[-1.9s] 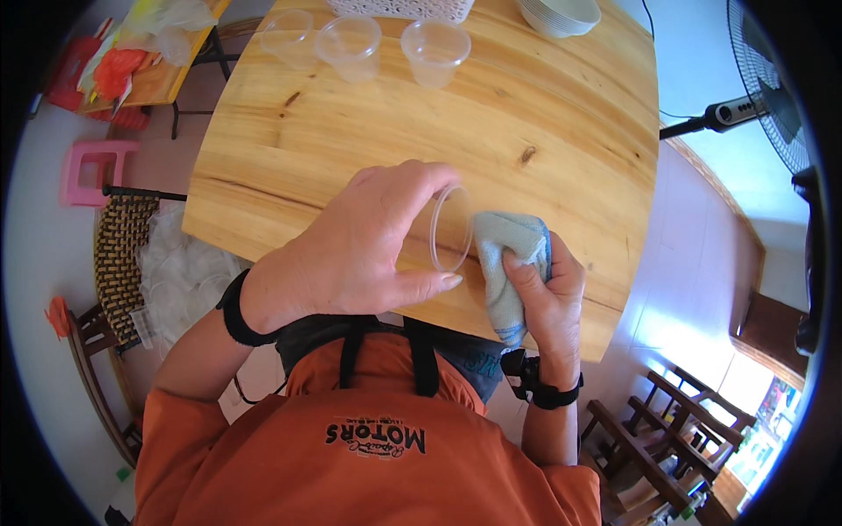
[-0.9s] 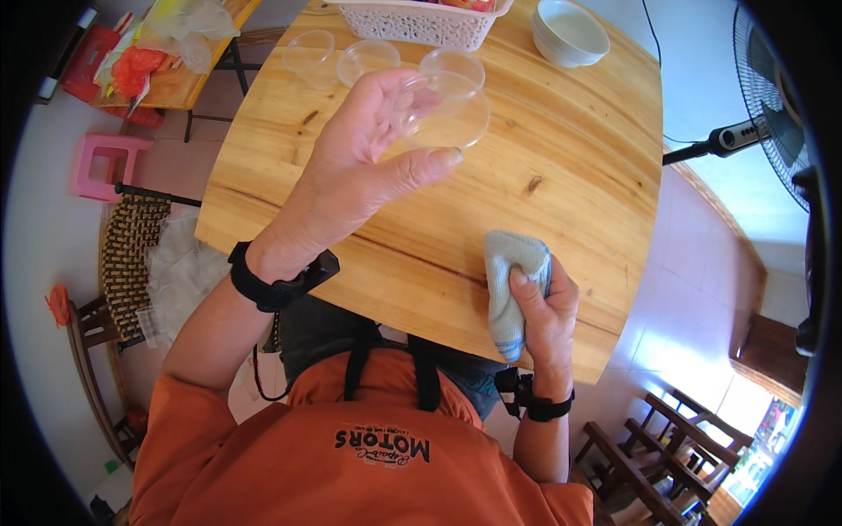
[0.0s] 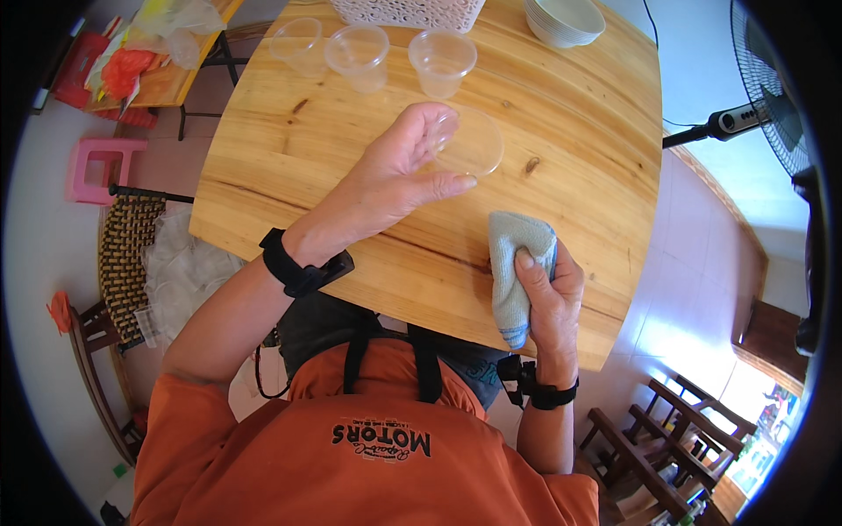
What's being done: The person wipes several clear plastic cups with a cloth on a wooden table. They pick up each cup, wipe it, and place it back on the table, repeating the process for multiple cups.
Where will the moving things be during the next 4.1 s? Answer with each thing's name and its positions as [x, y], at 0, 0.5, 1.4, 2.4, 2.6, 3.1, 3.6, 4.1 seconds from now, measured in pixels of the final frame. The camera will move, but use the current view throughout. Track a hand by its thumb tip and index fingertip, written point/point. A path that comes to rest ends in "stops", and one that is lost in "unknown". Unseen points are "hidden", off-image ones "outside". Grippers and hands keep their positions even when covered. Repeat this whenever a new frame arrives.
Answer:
clear plastic cup: [442, 62] [442, 62] [442, 62] [488, 69] stops
clear plastic cup: [358, 57] [358, 57] [358, 57] [358, 57] [358, 57] [362, 58] [421, 76] [417, 75]
left hand: [467, 181]/[456, 113] [455, 191]/[438, 112] [358, 73]/[344, 49] [476, 88]/[484, 80] [477, 92]/[487, 78] [371, 82]/[369, 67] [424, 94]/[417, 80] [295, 58]/[284, 38]

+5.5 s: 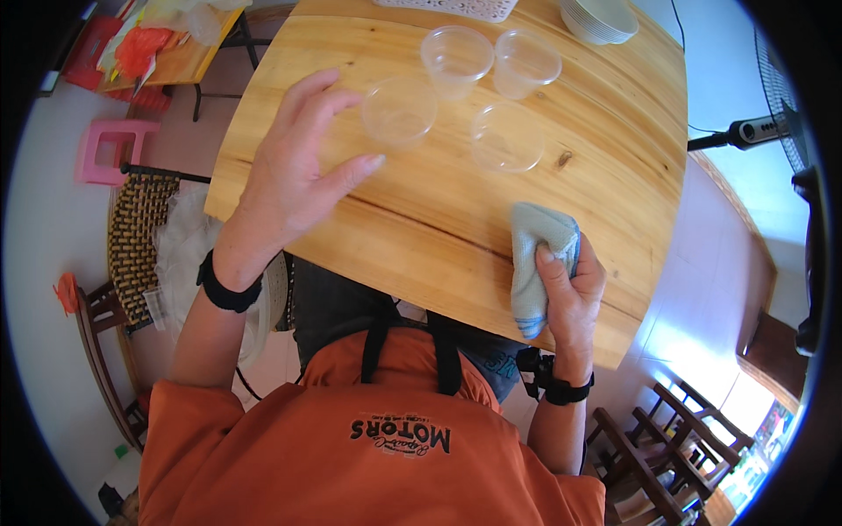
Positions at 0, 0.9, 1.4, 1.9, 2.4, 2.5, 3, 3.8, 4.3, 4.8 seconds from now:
light blue cloth: [539, 260] [553, 256] [554, 255] [554, 255] [555, 254] [553, 257] [449, 318] [462, 288] [442, 331] [425, 295]
clear plastic cup: hidden hidden hidden [235, 281] [231, 273] [236, 284] [392, 321] [420, 270] [419, 302] [430, 282]
left hand: [365, 154]/[352, 105] [179, 226]/[173, 226] [207, 257]/[196, 253] [225, 268]/[220, 270] [208, 252]/[209, 256] [226, 257]/[223, 257] [388, 349]/[369, 330] [424, 299]/[440, 234] [424, 343]/[445, 269] [413, 272]/[415, 232]
right hand: [541, 247]/[543, 227] [558, 245]/[559, 224] [560, 241]/[560, 219] [560, 242]/[560, 220] [560, 242]/[560, 221] [555, 248]/[554, 224] [457, 327]/[445, 294] [466, 291]/[466, 276] [427, 293]/[450, 251] [427, 286]/[435, 247]

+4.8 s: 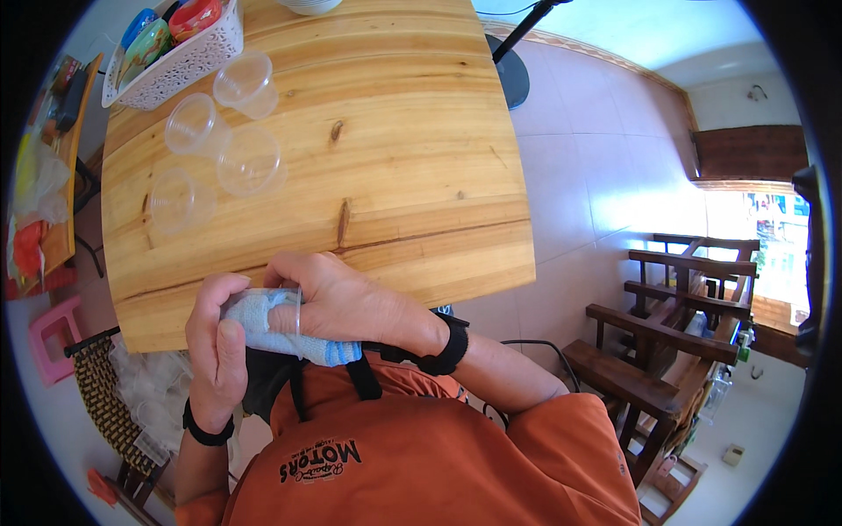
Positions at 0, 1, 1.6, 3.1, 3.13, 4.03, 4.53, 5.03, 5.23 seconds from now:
light blue cloth: [283, 329] [282, 334] [267, 326] [335, 293] [329, 300] [309, 339] [313, 338] [320, 324] [319, 320]
clear plastic cup: [263, 320] [272, 332] [263, 330] [237, 321] [246, 326] [238, 316] [275, 324] [260, 278] [249, 240]
left hand: [228, 324]/[239, 285] [230, 322]/[240, 296] [220, 312]/[240, 304] [218, 322]/[215, 296] [229, 326]/[226, 299] [224, 342]/[220, 294] [288, 368]/[232, 274] [273, 331]/[229, 264] [270, 324]/[222, 258]
right hand: [275, 322]/[272, 283] [277, 332]/[267, 282] [284, 323]/[268, 275] [325, 306]/[304, 269] [327, 311]/[305, 273] [286, 330]/[282, 316] [301, 338]/[293, 311] [309, 323]/[314, 291] [311, 320]/[315, 287]

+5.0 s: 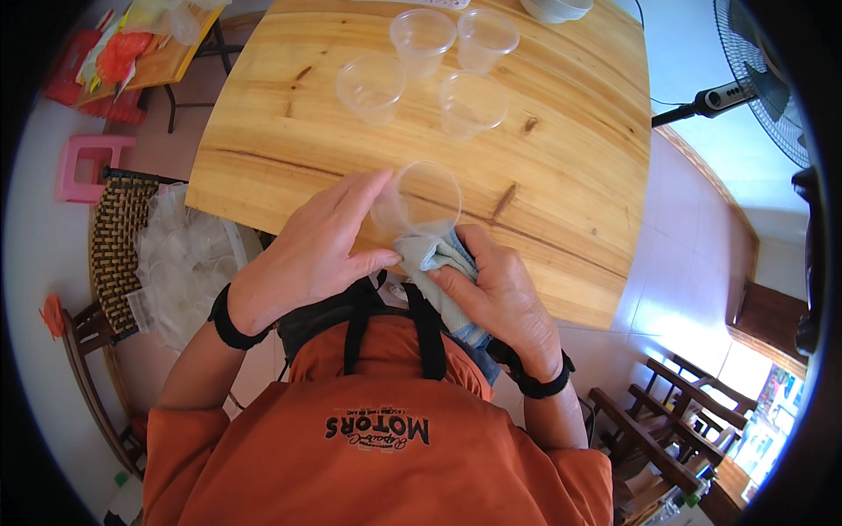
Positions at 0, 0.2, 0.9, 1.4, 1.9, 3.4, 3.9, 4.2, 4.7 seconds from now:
light blue cloth: [441, 276] [439, 272] [457, 270] [451, 274] [457, 278] [460, 270] stops
clear plastic cup: [417, 204] [425, 164] [429, 194] [436, 189] [417, 211] [372, 87] stops
left hand: [388, 260]/[390, 173] [388, 252]/[382, 164] [398, 224]/[390, 172] [443, 219]/[433, 162] [410, 249]/[414, 174] [206, 126]/[196, 101] [150, 236]/[145, 230] [171, 233]/[168, 227] [144, 232]/[144, 232]
right hand: [434, 270]/[448, 244] [434, 268]/[449, 242] [452, 266]/[452, 237] [444, 263]/[448, 244] [447, 262]/[447, 240] [456, 261]/[449, 231] [459, 256]/[455, 229] stops

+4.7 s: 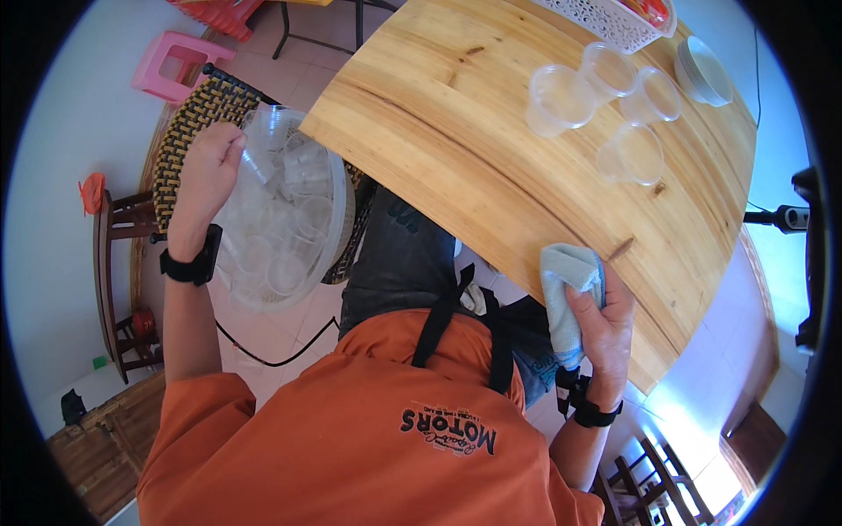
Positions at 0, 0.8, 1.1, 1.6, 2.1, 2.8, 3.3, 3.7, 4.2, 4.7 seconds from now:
light blue cloth: [570, 297] [593, 279] [595, 290] [569, 329] [560, 300] [548, 291] [554, 301] [558, 296] [552, 315] [561, 317]
clear plastic cup: [257, 158] [577, 295] [561, 299] [512, 314] [527, 260] [564, 282] [577, 293] [566, 295] [564, 301] [551, 300]
left hand: [241, 140]/[239, 141] [559, 265]/[545, 272] [553, 255]/[544, 268] [563, 272]/[542, 285] [510, 133]/[554, 187] [584, 227]/[576, 243] [585, 277]/[568, 257] [572, 250]/[559, 248] [556, 330]/[572, 266] [545, 346]/[567, 277]
right hand: [570, 286]/[572, 258] [609, 252]/[582, 232] [606, 274]/[601, 243] [560, 326]/[555, 309] [563, 286]/[554, 264] [545, 272]/[578, 236] [543, 286]/[555, 251] [550, 302]/[580, 247] [546, 307]/[549, 262] [563, 311]/[576, 264]

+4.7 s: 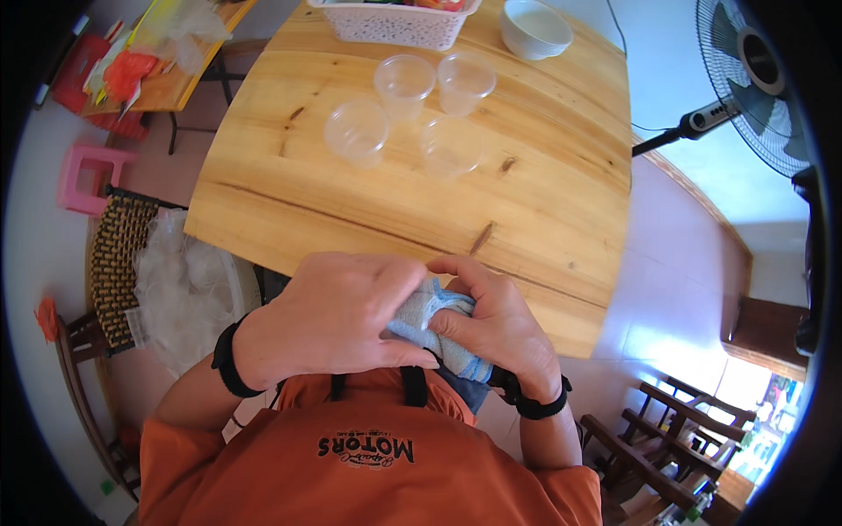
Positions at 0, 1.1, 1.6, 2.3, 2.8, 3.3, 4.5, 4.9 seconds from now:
light blue cloth: [434, 325] [453, 275] [438, 270] [416, 283] [444, 279] [474, 264] [466, 273] [479, 278]
clear plastic cup: [401, 316] [402, 195] [383, 210] [410, 220] [381, 204] [328, 99] [438, 74] [438, 91]
left hand: [417, 357]/[405, 291] [412, 241]/[384, 123] [348, 219]/[368, 123] [381, 255]/[399, 130] [356, 244]/[354, 118] [279, 122]/[278, 30] [414, 90]/[421, 12] [471, 127]/[452, 54]
right hand: [429, 320]/[436, 271] [447, 276]/[460, 268] [438, 272]/[455, 259] [415, 271]/[426, 264] [440, 257]/[441, 252] [483, 247]/[477, 242] [472, 261]/[466, 244] [484, 263]/[478, 243]

